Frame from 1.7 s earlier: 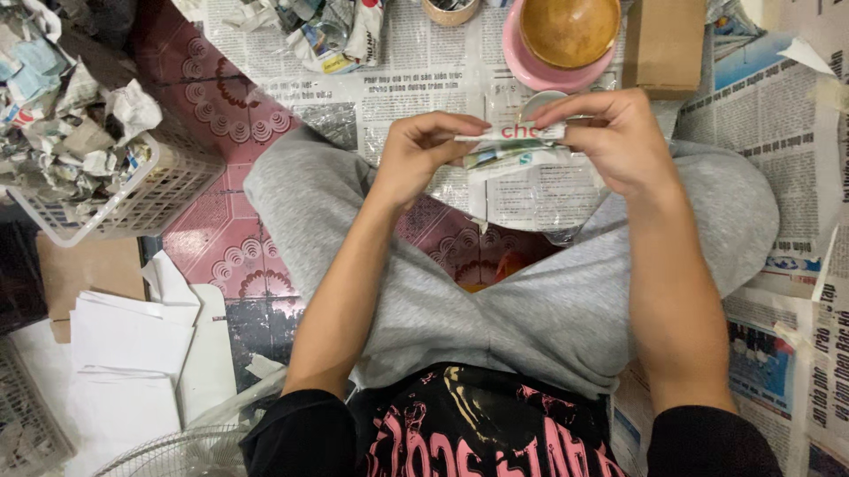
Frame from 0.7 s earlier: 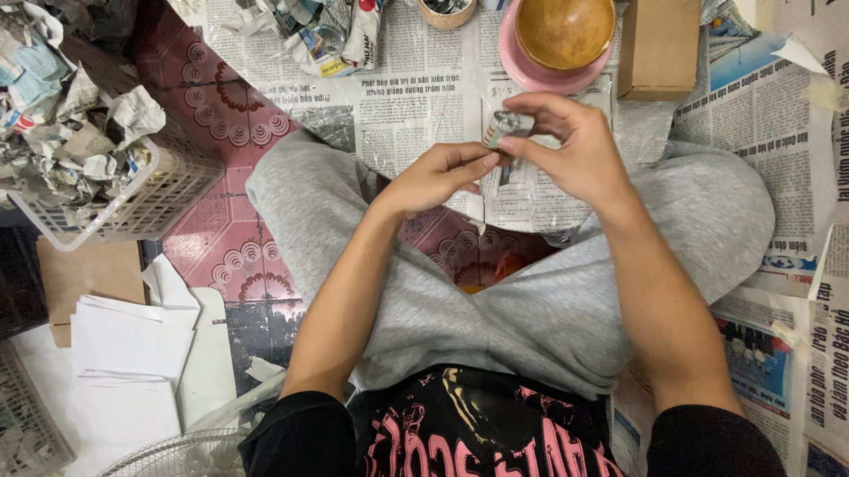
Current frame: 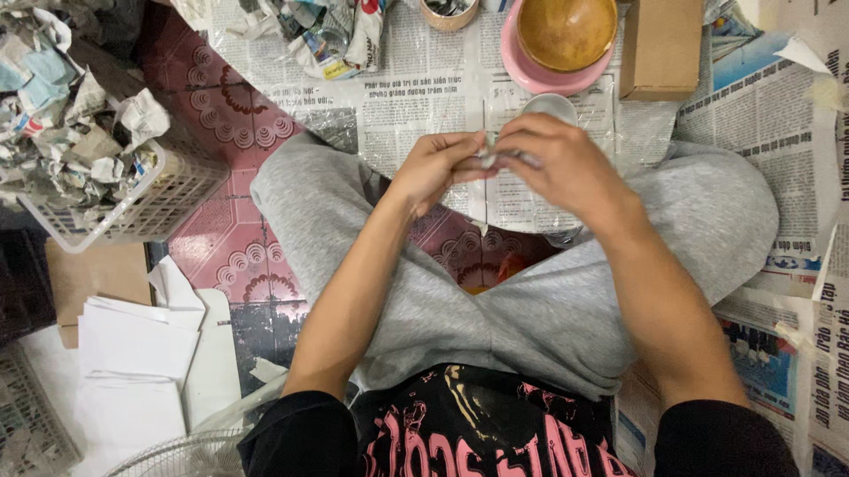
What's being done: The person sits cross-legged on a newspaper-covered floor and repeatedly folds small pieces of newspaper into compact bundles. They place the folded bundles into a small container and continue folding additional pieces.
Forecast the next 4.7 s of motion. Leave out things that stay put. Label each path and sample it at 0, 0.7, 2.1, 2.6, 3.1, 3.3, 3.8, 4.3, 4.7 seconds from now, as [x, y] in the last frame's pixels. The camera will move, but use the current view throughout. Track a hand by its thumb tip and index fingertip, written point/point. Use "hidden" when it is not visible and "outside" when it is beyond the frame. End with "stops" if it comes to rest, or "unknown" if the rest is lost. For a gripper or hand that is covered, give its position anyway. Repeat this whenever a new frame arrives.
newspaper piece with red and green print: [496, 156] [498, 133] [530, 125] [563, 115] stops
newspaper strip with blue print: [320, 29] [320, 29] [320, 29] hidden hidden hidden hidden [387, 64] [492, 137]
left hand: [478, 134]/[493, 139] [492, 136]/[473, 139] [445, 106]/[439, 90] [371, 35]/[309, 2] [327, 11]/[330, 2] [327, 15]/[324, 4] [315, 23]/outside [384, 70]/[377, 54] [469, 140]/[486, 122]
right hand: [502, 164]/[494, 146] [513, 163]/[510, 140] [541, 117]/[536, 103] [470, 176]/[463, 152] [473, 180]/[474, 129] [474, 170]/[497, 108] [481, 166]/[514, 108] [476, 157]/[492, 115] [490, 140]/[485, 129]

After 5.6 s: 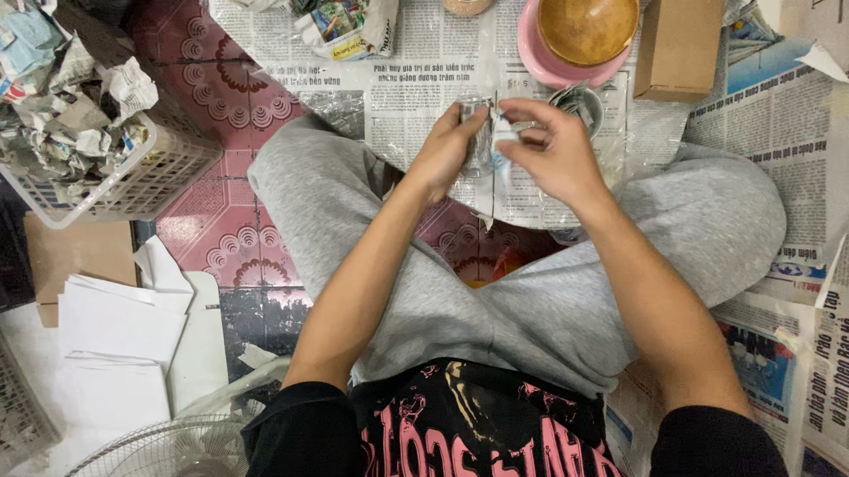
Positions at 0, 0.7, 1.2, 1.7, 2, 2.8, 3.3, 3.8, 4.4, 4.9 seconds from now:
newspaper strip with blue print: [487, 136] [492, 126] [496, 132] [504, 124] [508, 121] [539, 112] [556, 100] [574, 88] [593, 59] [584, 69]
small clear shot glass: hidden hidden hidden hidden hidden [449, 112] [458, 142] [458, 150] [441, 127] [464, 125]
left hand: [479, 110]/[471, 109] [478, 109]/[491, 106] [487, 123]/[497, 113] [482, 105]/[496, 106] [479, 99]/[494, 105] [481, 102]/[499, 111] [459, 81]/[493, 100] [461, 85]/[486, 102] [428, 80]/[443, 93] [450, 97]/[468, 110]
right hand: [497, 146]/[498, 103] [505, 141]/[520, 87] [520, 135]/[515, 107] [536, 125]/[530, 103] [545, 122]/[540, 96] [595, 107]/[590, 82] [643, 84]/[642, 54] [678, 68]/[684, 39] [705, 60]/[713, 30] [667, 71]/[680, 39]

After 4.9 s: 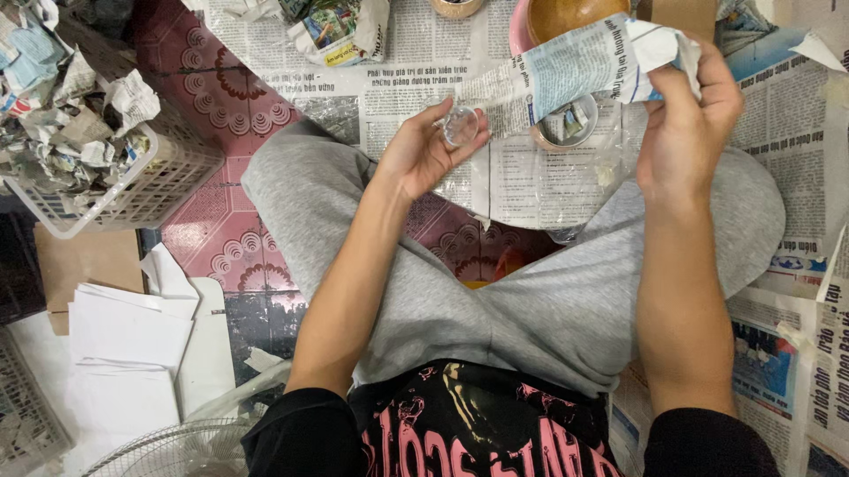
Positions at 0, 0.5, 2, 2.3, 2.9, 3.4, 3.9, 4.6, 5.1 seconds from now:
newspaper strip with blue print: [577, 69] [585, 67] [509, 206] [497, 203] [489, 195] [496, 190] [486, 179] [495, 191] [492, 186]
small clear shot glass: [460, 127] [433, 102] [441, 101] stops
left hand: [446, 100]/[465, 112] [421, 87]/[453, 111] [493, 148]/[505, 135] [490, 144]/[498, 129] [488, 144]/[489, 126] [485, 143]/[490, 130] [473, 131]/[483, 135] [481, 138]/[484, 136] [485, 150]/[489, 134]
right hand: [661, 69]/[672, 36] [663, 66]/[677, 42] [539, 147]/[517, 134] [522, 161]/[515, 118] [519, 158]/[515, 133] [516, 154]/[518, 134] [536, 158]/[522, 128] [531, 134]/[535, 124] [520, 157]/[516, 130]

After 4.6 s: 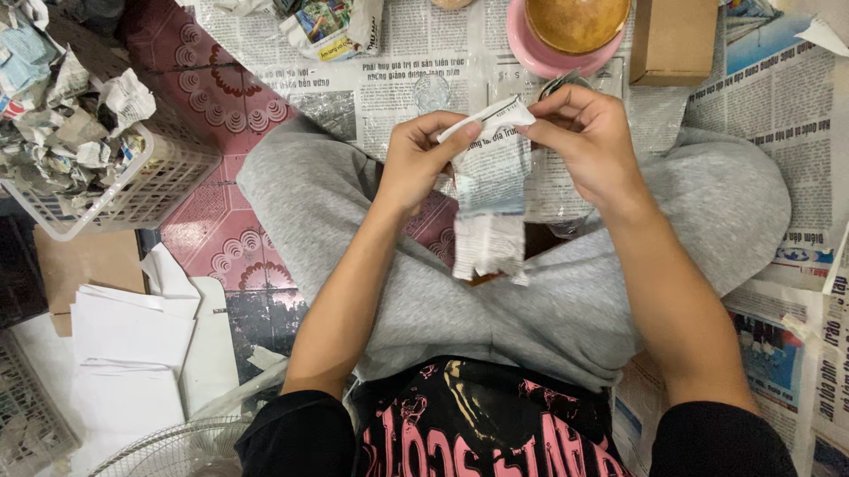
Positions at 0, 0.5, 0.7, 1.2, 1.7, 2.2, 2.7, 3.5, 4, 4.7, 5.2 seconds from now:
newspaper strip with blue print: [491, 186] [487, 180] [503, 184] [495, 181] [488, 174] [495, 187] [491, 172] [496, 189] [498, 183] [500, 162] [501, 142]
left hand: [475, 131]/[478, 129] [480, 144]/[484, 127] [477, 142]/[479, 119] [465, 121]/[483, 123] [477, 145]/[486, 125] [479, 140]/[488, 127] [478, 145]/[481, 121] [476, 146]/[479, 130] stops
right hand: [526, 125]/[530, 115] [516, 150]/[511, 123] [519, 141]/[517, 122] [515, 141]/[507, 126] [508, 152]/[501, 128] [510, 144]/[499, 130] [505, 144]/[500, 124] [505, 144]/[497, 122] [501, 146]/[493, 128] [503, 141]/[496, 120] [508, 137]/[500, 118]

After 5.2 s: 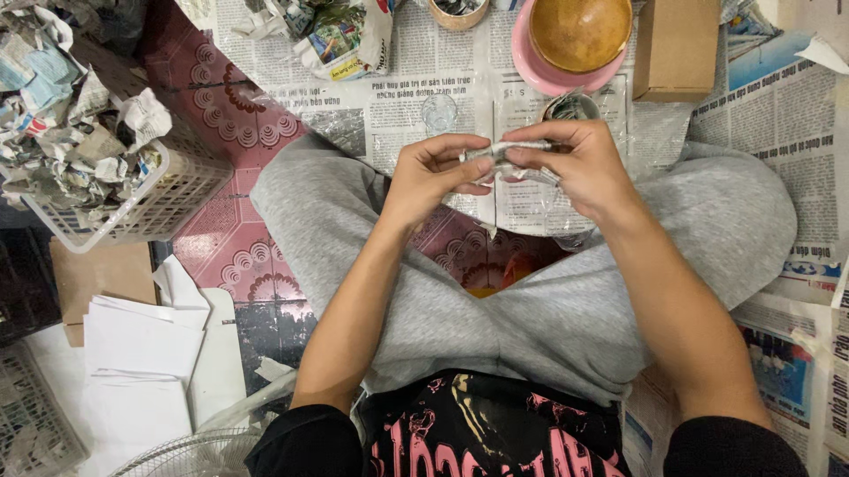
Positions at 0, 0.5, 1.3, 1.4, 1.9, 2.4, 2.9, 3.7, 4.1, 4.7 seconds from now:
newspaper piece with red and green print: [570, 109] [570, 109] [570, 109] [570, 109] [570, 109] [570, 109] [570, 109] [535, 133] [529, 127] [495, 62]
small ceramic cup with white interior: [572, 110] [572, 110] [572, 110] [572, 110] [572, 110] [572, 110] [572, 110] [535, 137] [527, 134] [489, 67]
newspaper strip with blue print: [507, 159] [502, 155] [458, 112] [445, 117] [438, 113] [431, 109] [441, 107] [443, 113] [440, 108] [428, 43]
small clear shot glass: [439, 114] [439, 114] [439, 114] [439, 114] [436, 117] [434, 119] [440, 118] [442, 121] [439, 116] [428, 51]
left hand: [476, 164]/[484, 145] [479, 163]/[482, 140] [457, 134]/[456, 91] [454, 129]/[451, 83] [431, 131]/[430, 62] [448, 139]/[422, 66] [452, 144]/[432, 93] [454, 132]/[446, 113] [454, 131]/[441, 112] [448, 64]/[437, 60]
right hand: [514, 155]/[507, 136] [513, 157]/[504, 139] [476, 131]/[462, 118] [469, 119]/[453, 109] [460, 108]/[436, 104] [452, 115]/[427, 94] [449, 120]/[431, 95] [563, 135]/[568, 131] [550, 137]/[549, 139] [493, 90]/[473, 96]

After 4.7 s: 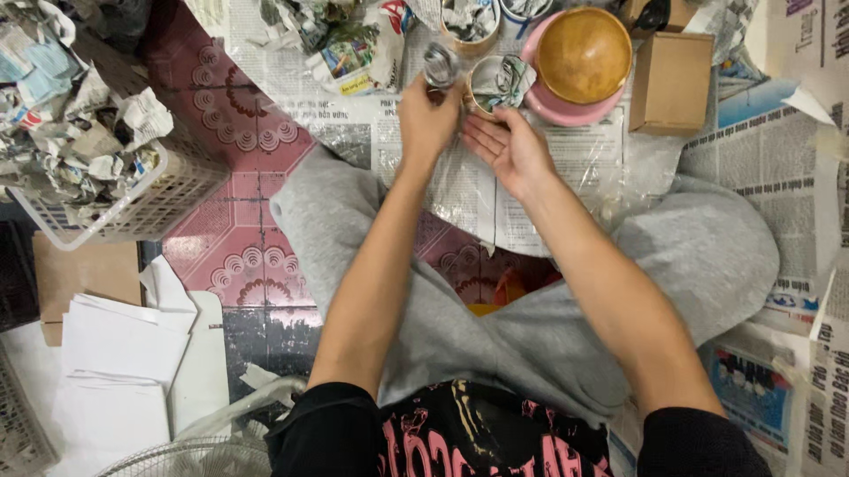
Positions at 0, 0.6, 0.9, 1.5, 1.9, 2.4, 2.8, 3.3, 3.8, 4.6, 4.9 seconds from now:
newspaper piece with red and green print: [503, 83] [490, 61] stops
small ceramic cup with white interior: [497, 87] [486, 64] stops
newspaper strip with blue print: [440, 61] [448, 26] stops
small clear shot glass: [440, 69] [447, 35] stops
newspaper-wrapped bundle with dark picture: hidden hidden hidden hidden outside [492, 77] [523, 133] [508, 152] [493, 133] [500, 135] [504, 143]
left hand: [458, 82]/[447, 78] [457, 66]/[424, 31] [392, 37]/outside unknown
right hand: [499, 109]/[479, 113] [489, 105]/[476, 108] [446, 120]/[439, 119] [419, 130]/[413, 116] [445, 129]/[435, 115] [520, 141]/[528, 50] [533, 131]/[545, 96] [514, 162]/[522, 101] [501, 136]/[516, 98] [526, 120]/[524, 113] [530, 126]/[526, 116]

